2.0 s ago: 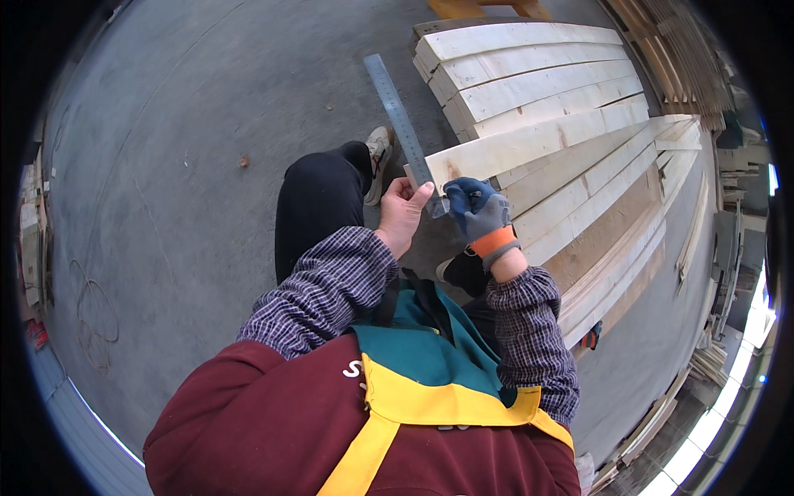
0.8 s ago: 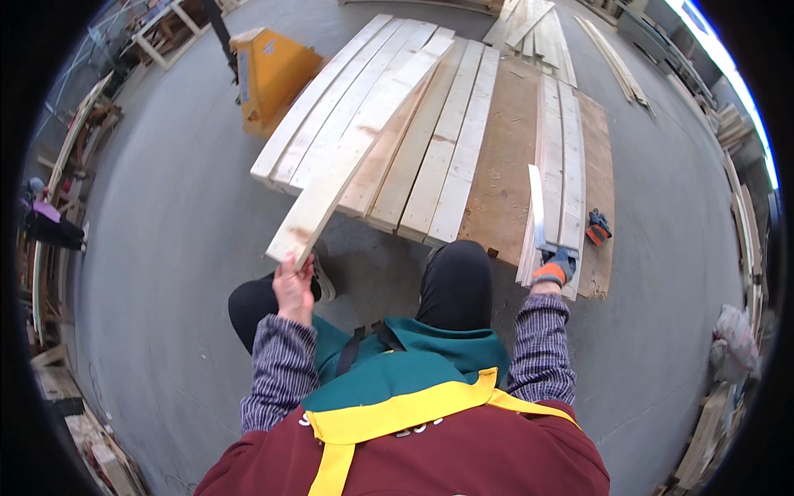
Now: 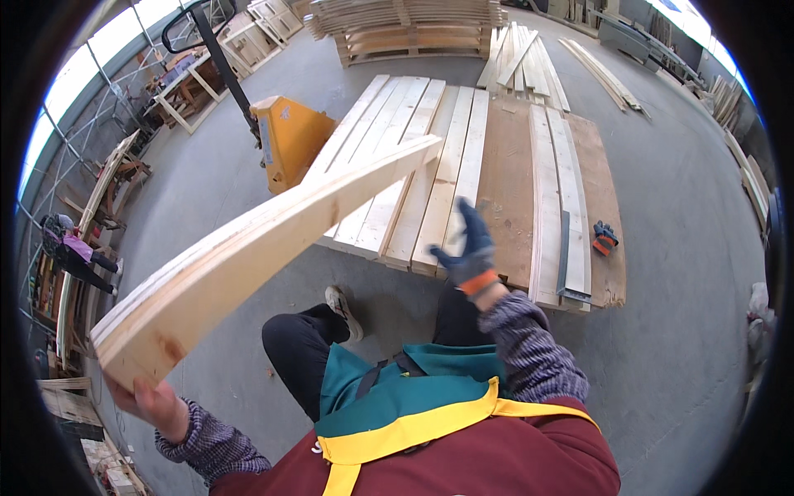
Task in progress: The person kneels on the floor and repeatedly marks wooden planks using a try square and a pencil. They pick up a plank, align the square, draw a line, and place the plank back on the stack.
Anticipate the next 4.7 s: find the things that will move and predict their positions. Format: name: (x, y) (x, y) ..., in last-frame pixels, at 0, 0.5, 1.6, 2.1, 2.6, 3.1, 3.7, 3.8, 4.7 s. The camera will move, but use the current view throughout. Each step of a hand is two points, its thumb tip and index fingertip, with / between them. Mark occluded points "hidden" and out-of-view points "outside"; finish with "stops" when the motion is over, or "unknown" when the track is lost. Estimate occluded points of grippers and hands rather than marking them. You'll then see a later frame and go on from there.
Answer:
pale wooden plank: (292, 217) (214, 208) (444, 197) (434, 206) (429, 207) (427, 210) (420, 212) stops
metal try square: (564, 263) (564, 263) (564, 263) (569, 253) (589, 262) (611, 273) (362, 291) (363, 290) (354, 281)
left hand: (135, 374)/(105, 352) (76, 370)/(56, 303) (372, 300)/(375, 307) (359, 292)/(365, 300) (355, 305)/(364, 304) (357, 302)/(370, 303) stops
right hand: (438, 248)/(465, 208) (315, 231)/(332, 159) (495, 184)/(498, 184) (561, 279)/(579, 268) (587, 329)/(593, 313) (603, 280)/(606, 275) (403, 287)/(429, 262) (404, 292)/(428, 267) (389, 298)/(390, 299)

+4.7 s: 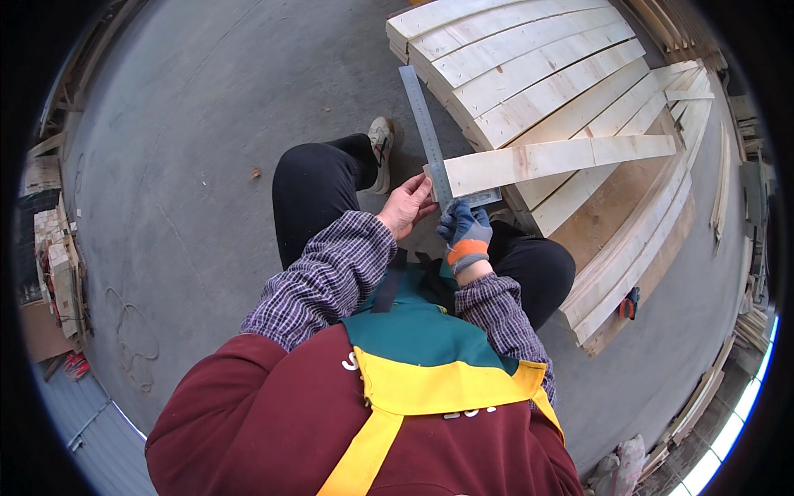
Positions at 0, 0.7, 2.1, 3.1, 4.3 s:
left hand: (428, 178)/(433, 176) (429, 181)/(434, 177) (441, 181)/(439, 179) (435, 178)/(439, 182) (444, 179)/(440, 180)
right hand: (460, 200)/(459, 200) (459, 199)/(459, 200) (466, 206)/(467, 203) (451, 186)/(465, 188) (500, 226)/(491, 213)

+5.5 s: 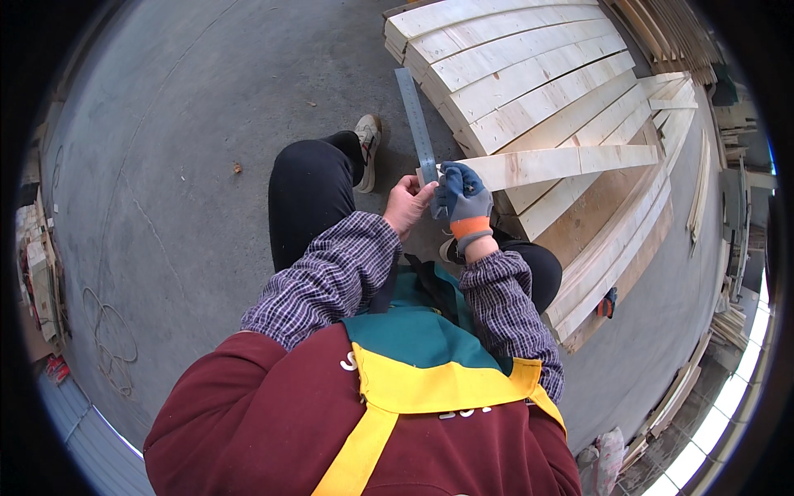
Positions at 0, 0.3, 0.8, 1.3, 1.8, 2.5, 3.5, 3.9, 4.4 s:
pale wooden plank: (551, 162) (550, 161) (551, 161) (550, 161) (553, 160) (566, 163) (572, 168) (595, 186) (648, 247)
metal try square: (423, 146) (423, 144) (422, 143) (423, 147) (422, 146) (411, 149) (486, 60) stops
green pencil: (443, 177) (449, 189) (443, 173) (453, 199) (474, 195) (501, 191) hidden hidden hidden
left hand: (437, 183)/(430, 182) (436, 181)/(431, 181) (436, 182)/(431, 181) (436, 181)/(430, 181) (436, 181)/(430, 181) (413, 173)/(404, 156) (462, 163)/(450, 169) (489, 212)/(471, 210) (578, 259)/(559, 260)
right hand: (450, 171)/(444, 169) (453, 179)/(449, 178) (448, 166)/(443, 165) (455, 188)/(452, 192) (476, 163)/(474, 147) (483, 187)/(495, 182) (492, 183)/(510, 194) (509, 183)/(509, 192) (606, 241)/(597, 240)

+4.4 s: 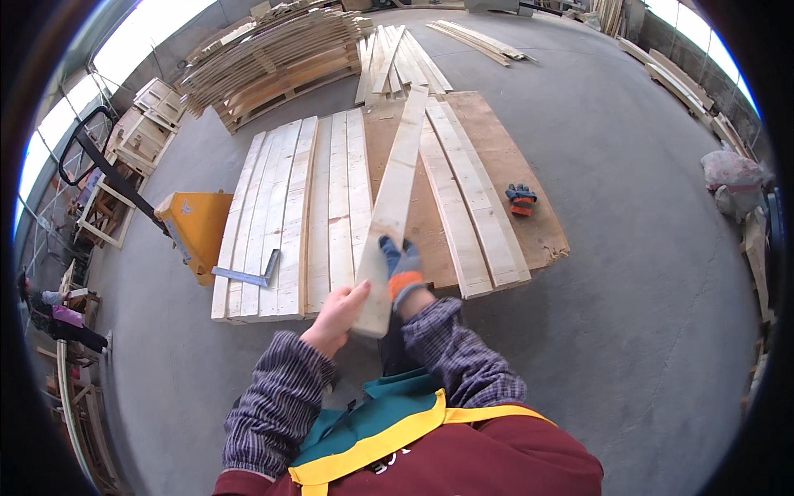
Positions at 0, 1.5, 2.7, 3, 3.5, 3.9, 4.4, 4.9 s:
pale wooden plank: (397, 186) (471, 187) (490, 172) (488, 178) (495, 189) (494, 185) (479, 171) (479, 171)
green pencil: hidden hidden hidden hidden hidden (542, 236) (482, 233) (401, 229)
left hand: (364, 285)/(371, 296) (323, 369)/(328, 371) (327, 377)/(332, 381) (325, 382)/(329, 385) (325, 384)/(328, 385) (324, 384)/(327, 386) (328, 385)/(332, 386) (345, 346)/(350, 348)
right hand: (382, 237)/(392, 238) (505, 263)/(504, 255) (521, 214)/(522, 212) (510, 216)/(520, 208) (512, 231)/(534, 218) (515, 251)/(540, 234) (542, 263)/(548, 255) (410, 246)/(409, 231)

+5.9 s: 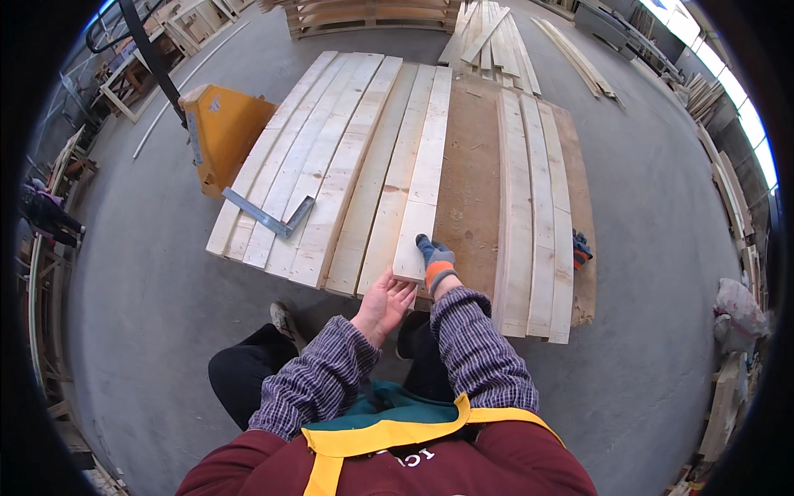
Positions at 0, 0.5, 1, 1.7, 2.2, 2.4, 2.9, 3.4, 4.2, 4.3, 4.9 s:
pale wooden plank: (429, 161) (405, 187) (383, 209) (363, 207) (362, 216) (362, 216) (362, 216) (362, 216) (362, 223) stops
metal try square: (266, 219) (266, 219) (266, 219) (260, 215) (272, 267) (291, 324) (296, 326) (297, 322) stops
green pencil: hidden hidden hidden (287, 203) (286, 271) (310, 348) hidden hidden hidden hidden hidden
left hand: (387, 268)/(405, 271) (344, 321)/(354, 318) (313, 364)/(318, 355) (320, 334)/(326, 331) (282, 330)/(294, 326) (297, 333)/(305, 333) (303, 332)/(306, 336) (313, 337)/(314, 331) (320, 337)/(329, 329) stops
right hand: (417, 237)/(426, 242) (410, 227)/(400, 237) (374, 227)/(386, 228) (307, 223)/(284, 218) (308, 298)/(286, 291) (339, 367)/(320, 367) (351, 332)/(353, 330) (345, 331)/(346, 330) stops

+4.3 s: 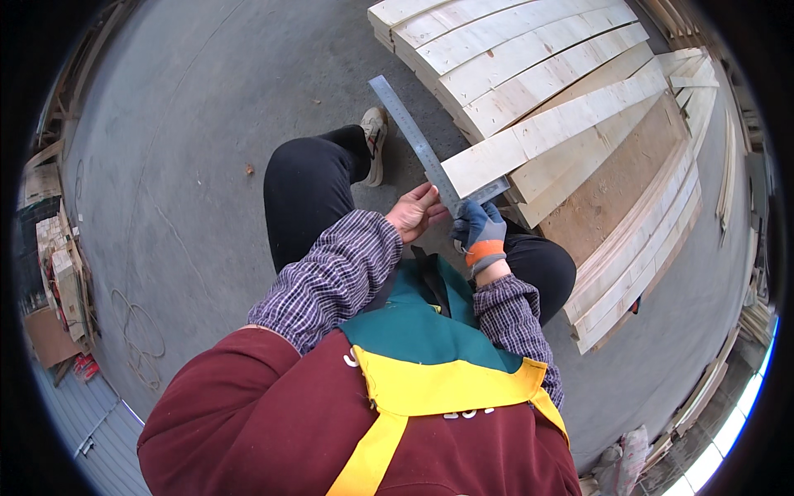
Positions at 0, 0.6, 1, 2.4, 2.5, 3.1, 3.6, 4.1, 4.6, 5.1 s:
green pencil: hidden hidden hidden (509, 205) (504, 210) (483, 211) (464, 180) (463, 176) (447, 163) (481, 163)
right hand: (471, 199)/(467, 198) (471, 200)/(470, 197) (467, 201)/(467, 199) (504, 210)/(514, 198) (506, 214)/(510, 196) (481, 206)/(479, 198) (466, 178)/(463, 172) (461, 173)/(461, 169) (451, 161)/(453, 157) (462, 210)/(459, 174)

